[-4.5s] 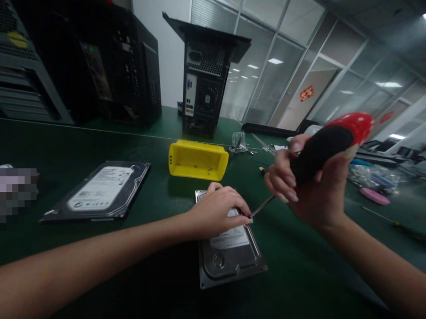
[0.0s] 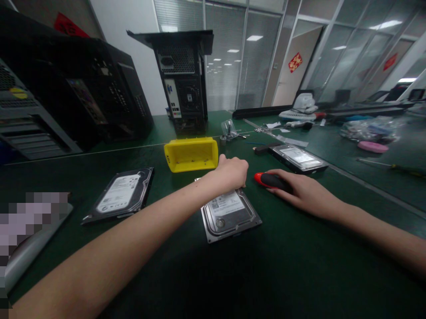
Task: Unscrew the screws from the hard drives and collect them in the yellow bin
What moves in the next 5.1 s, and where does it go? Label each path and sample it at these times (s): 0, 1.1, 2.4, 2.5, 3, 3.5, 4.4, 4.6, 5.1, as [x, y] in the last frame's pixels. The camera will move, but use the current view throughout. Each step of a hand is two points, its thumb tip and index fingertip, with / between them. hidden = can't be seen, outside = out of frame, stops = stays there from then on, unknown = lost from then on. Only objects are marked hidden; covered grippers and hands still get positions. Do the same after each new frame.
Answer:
red and black screwdriver: [274, 181] [274, 182] [274, 183] [274, 183] [274, 183] [274, 183] [321, 103] [286, 98] [274, 123]
left hand: [243, 185]/[242, 185] [243, 187]/[241, 195] [244, 190]/[244, 197] [243, 191]/[245, 195] [243, 194]/[246, 199] [239, 196]/[247, 197] [253, 220]/[249, 189] [251, 218]/[247, 190] [249, 217]/[247, 193]
right hand: [272, 191]/[266, 175] [272, 192]/[265, 177] [272, 192]/[265, 177] [273, 192]/[265, 177] [272, 192]/[265, 177] [273, 193]/[264, 177] [315, 78]/[321, 78] [272, 91]/[303, 28] [264, 120]/[285, 70]

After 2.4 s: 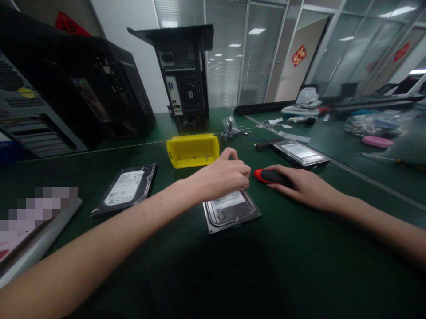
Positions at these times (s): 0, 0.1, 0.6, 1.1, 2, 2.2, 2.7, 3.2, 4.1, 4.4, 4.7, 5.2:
red and black screwdriver: [274, 177] [274, 177] [273, 178] [274, 178] [317, 95] [283, 91] [272, 117] [274, 121] [275, 122] [267, 123] [252, 124] [261, 124]
left hand: [244, 184]/[244, 191] [243, 185]/[245, 189] [243, 188]/[246, 193] [239, 190]/[247, 191] [252, 212]/[249, 184] [250, 210]/[247, 184] [248, 209]/[247, 187] unknown
right hand: [272, 186]/[265, 172] [272, 187]/[265, 172] [272, 187]/[265, 172] [273, 187]/[265, 172] [310, 70]/[318, 70] [267, 84]/[299, 20] [261, 114]/[283, 64] [265, 119]/[288, 67] [263, 124]/[288, 67] [243, 125]/[268, 73] [235, 101]/[241, 69] [251, 98]/[252, 94]

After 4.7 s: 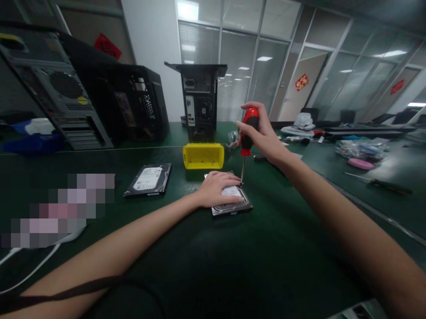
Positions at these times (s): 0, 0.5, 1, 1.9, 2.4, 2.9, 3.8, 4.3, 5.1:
left hand: [243, 201]/[243, 186] [242, 201]/[244, 187] [234, 188]/[239, 184] [232, 189]/[239, 185] [230, 189]/[237, 186] [231, 188]/[237, 186] [235, 192]/[238, 186] [237, 195]/[240, 186] [237, 195]/[240, 186]
right hand: [237, 127]/[243, 109] [247, 126]/[248, 123] [244, 125]/[250, 127] [248, 115]/[241, 123] [251, 116]/[241, 125] [242, 120]/[242, 124] [243, 121]/[246, 127] [249, 116]/[243, 126] [243, 116]/[249, 132]

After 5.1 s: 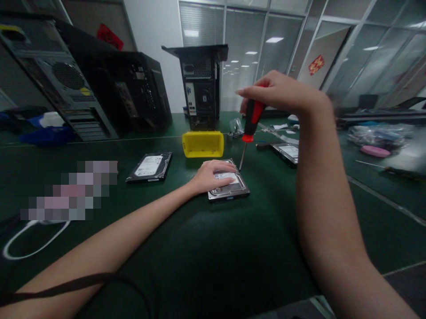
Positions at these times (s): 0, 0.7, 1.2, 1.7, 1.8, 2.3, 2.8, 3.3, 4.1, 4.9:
right hand: [237, 93]/[245, 112] [242, 96]/[237, 101] [237, 101]/[236, 104] [243, 103]/[236, 102] [244, 102]/[236, 94] [235, 108]/[238, 99] [249, 108]/[247, 100] [255, 111]/[243, 97] [247, 102]/[234, 97] [245, 102]/[231, 90]

